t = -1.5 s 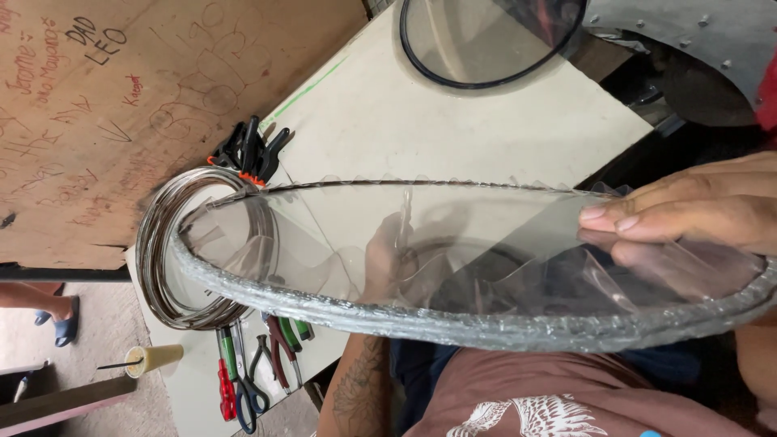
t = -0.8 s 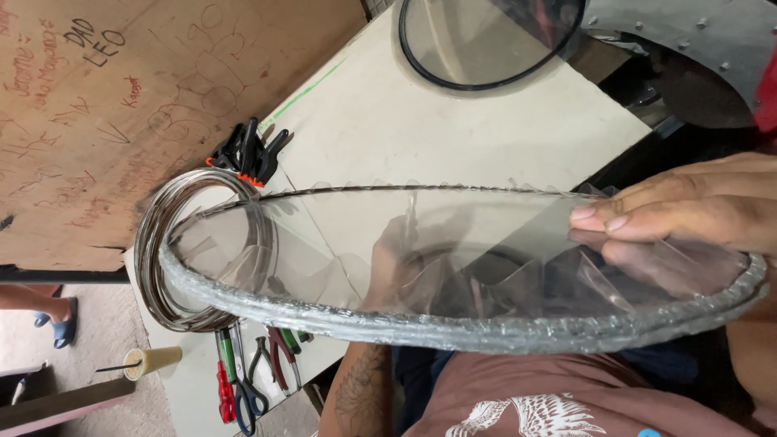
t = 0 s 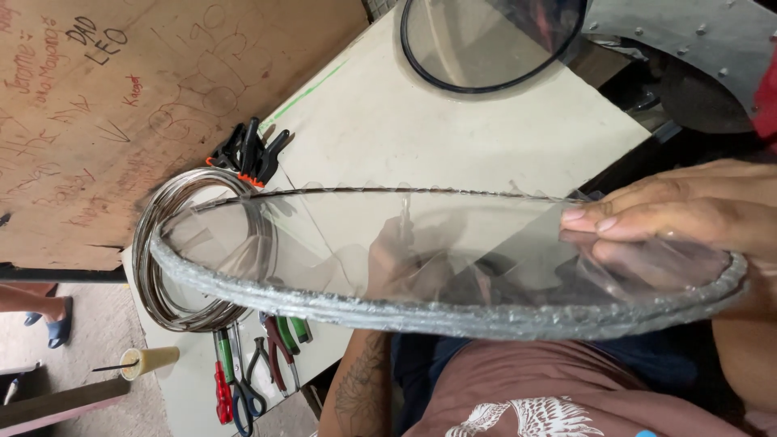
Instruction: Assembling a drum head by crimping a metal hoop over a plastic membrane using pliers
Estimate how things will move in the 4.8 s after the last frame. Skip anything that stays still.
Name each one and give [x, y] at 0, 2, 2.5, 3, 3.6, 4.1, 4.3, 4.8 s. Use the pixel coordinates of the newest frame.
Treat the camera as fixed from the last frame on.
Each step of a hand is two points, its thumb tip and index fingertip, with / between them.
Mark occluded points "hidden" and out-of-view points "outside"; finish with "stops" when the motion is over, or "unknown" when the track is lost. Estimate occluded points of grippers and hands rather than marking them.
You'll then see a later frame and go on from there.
clear drum head with silver metal hoop: [447, 261] [400, 279] [392, 281] [387, 287] [435, 244] [408, 272] [426, 285] [412, 307]
silver locking pliers: [406, 233] [418, 225] [422, 224] [425, 226] [410, 226] [422, 222] stops
left hand: [415, 246]/[431, 258] [422, 230]/[429, 227] [435, 234]/[444, 235] [439, 248]/[464, 240] [442, 239]/[436, 236] [444, 236]/[432, 229] [430, 233]/[448, 221] [430, 240]/[433, 231]
right hand: [675, 284]/[606, 237] [547, 278]/[554, 251] [542, 278]/[544, 257] [540, 276]/[546, 258] [558, 232]/[574, 201] [553, 253]/[563, 218] [550, 253]/[574, 203] [545, 263]/[566, 241]

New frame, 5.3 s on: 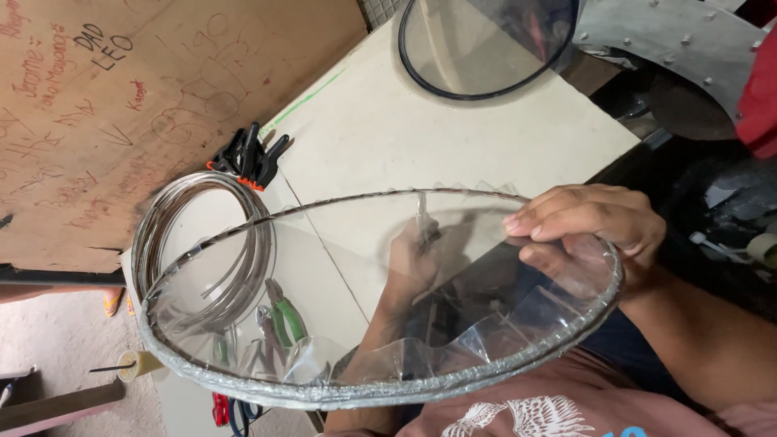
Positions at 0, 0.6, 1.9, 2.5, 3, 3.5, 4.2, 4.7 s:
clear drum head with silver metal hoop: [381, 296] [375, 293] [430, 205] [437, 198] [441, 169] [426, 152] [415, 159] [403, 174]
silver locking pliers: [424, 225] [428, 227] [349, 294] [399, 340] [437, 328] [435, 306] [431, 310] [434, 314]
left hand: [439, 236]/[439, 239] [432, 248]/[452, 233] [370, 320]/[377, 292] [419, 384]/[413, 329] [450, 379]/[454, 333] [447, 346]/[433, 290] [430, 335]/[424, 294] [441, 306]/[431, 291]
right hand: [518, 254]/[533, 237] [510, 246]/[521, 236] [503, 193]/[514, 170] [506, 163]/[517, 148] [510, 141]/[525, 124] [543, 109]/[543, 93] [551, 103]/[555, 96] [548, 101]/[549, 103]

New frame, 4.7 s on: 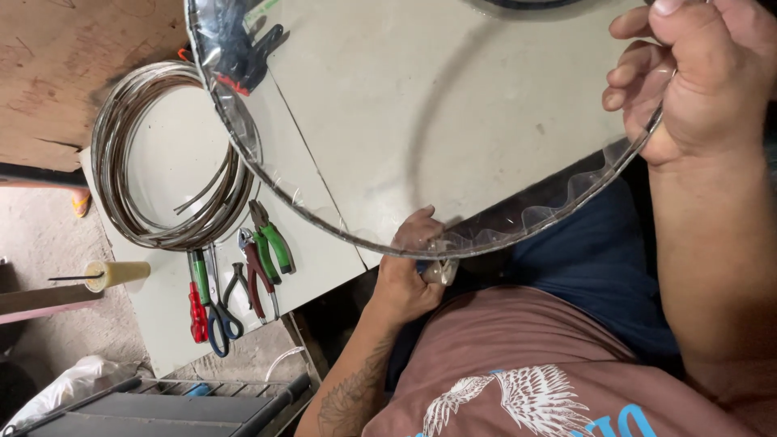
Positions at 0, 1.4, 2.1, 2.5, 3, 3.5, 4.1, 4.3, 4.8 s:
clear drum head with silver metal hoop: [431, 91] [422, 102] [429, 104] [432, 103] [436, 91] [475, 54] [472, 45] stops
silver locking pliers: [442, 263] [447, 259] [456, 263] [456, 263] [454, 255] [470, 250] [481, 244] [475, 246] [459, 232]
left hand: [449, 255]/[442, 238] [455, 238]/[450, 242] [469, 246]/[461, 230] [471, 249]/[462, 232] [473, 237]/[464, 226] [474, 267]/[485, 207] [484, 248]/[493, 223] [477, 251]/[487, 235] [466, 224]/[476, 208]
right hand: [659, 5]/[653, 11] [652, 7]/outside [661, 10]/[663, 24] [659, 9]/[656, 7] [672, 6]/[672, 11] outside outside outside outside/[770, 6]

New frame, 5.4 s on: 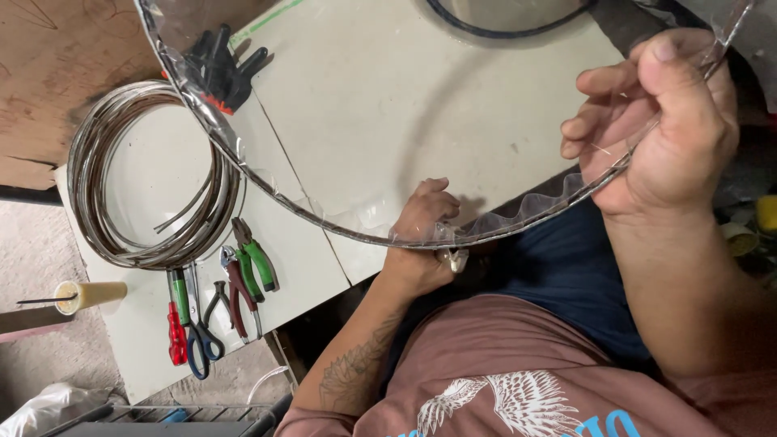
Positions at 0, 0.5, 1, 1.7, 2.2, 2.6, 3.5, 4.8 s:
clear drum head with silver metal hoop: [431, 87] [426, 98] [424, 98] [424, 97] [425, 94] [421, 92] [442, 97] [398, 99]
silver locking pliers: [450, 246] [453, 247] [457, 249] [453, 248] [453, 247] [455, 246] [455, 251] [436, 272]
left hand: [458, 234]/[457, 215] [471, 238]/[459, 217] [481, 244]/[465, 218] [463, 225]/[457, 230] [473, 232]/[464, 223] [455, 229]/[463, 225] [477, 231]/[464, 222] [449, 226]/[447, 245]
right hand: [650, 53]/[646, 52] [625, 61]/[615, 67] [626, 63]/[612, 73] [619, 72]/[613, 77] [631, 75]/[623, 77] [637, 76]/[632, 79] [681, 53]/[673, 33] outside/[657, 11]

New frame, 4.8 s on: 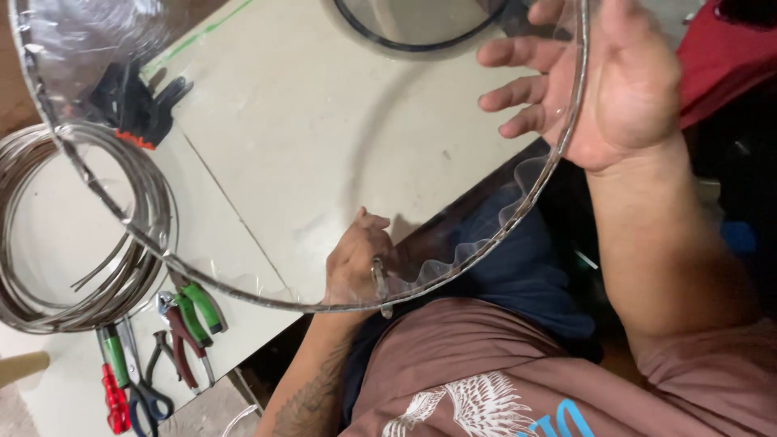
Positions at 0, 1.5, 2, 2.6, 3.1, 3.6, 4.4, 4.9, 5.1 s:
clear drum head with silver metal hoop: [310, 121] [418, 52] [417, 52] [403, 56] [379, 59] [401, 58] [364, 88] [407, 72] [411, 71]
silver locking pliers: [381, 285] [439, 258] [460, 243] [448, 241] [395, 238] [402, 235] [409, 236] [418, 237] [417, 237]
left hand: [387, 238]/[388, 257] [446, 287]/[456, 240] [465, 269]/[474, 220] [452, 260]/[436, 258] [391, 258]/[380, 256] [411, 256]/[412, 210] [433, 229]/[420, 215] [431, 250]/[421, 231] [431, 249]/[417, 249]
right hand: [608, 8]/[532, 22] [592, 90]/[588, 72] [583, 102]/[574, 87] [571, 116]/[563, 97] [598, 49]/[568, 59] [576, 74]/[543, 81] [527, 88]/[496, 98] [547, 88]/[516, 92] [552, 88]/[519, 92]

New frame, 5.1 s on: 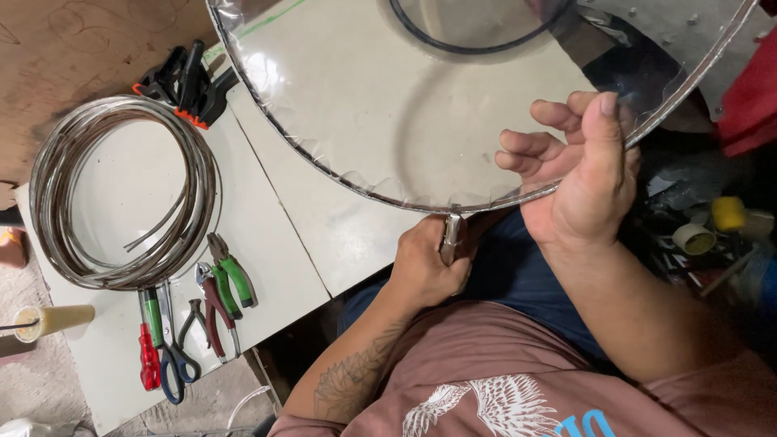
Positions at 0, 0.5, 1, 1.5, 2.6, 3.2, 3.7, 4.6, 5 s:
clear drum head with silver metal hoop: [467, 73] [479, 72] [454, 69] [443, 70] [418, 89] [405, 99] [398, 98] [403, 101] [417, 95]
silver locking pliers: [450, 237] [429, 234] [412, 232] [418, 237] [416, 238] [420, 249] stops
left hand: [463, 250]/[449, 248] [428, 255]/[424, 248] [420, 252]/[426, 223] [428, 252]/[435, 221] [427, 239]/[429, 222] [426, 232]/[429, 228] [445, 241]/[434, 224] [441, 257]/[434, 228] [438, 233]/[433, 221]
right hand: [610, 98]/[573, 100] [689, 81]/[633, 64] [676, 30]/[627, 25] [670, 35]/[624, 29] [651, 53]/[605, 48] [608, 53]/[570, 53] [599, 55]/[566, 57] [601, 50]/[568, 55] [609, 49]/[577, 53]

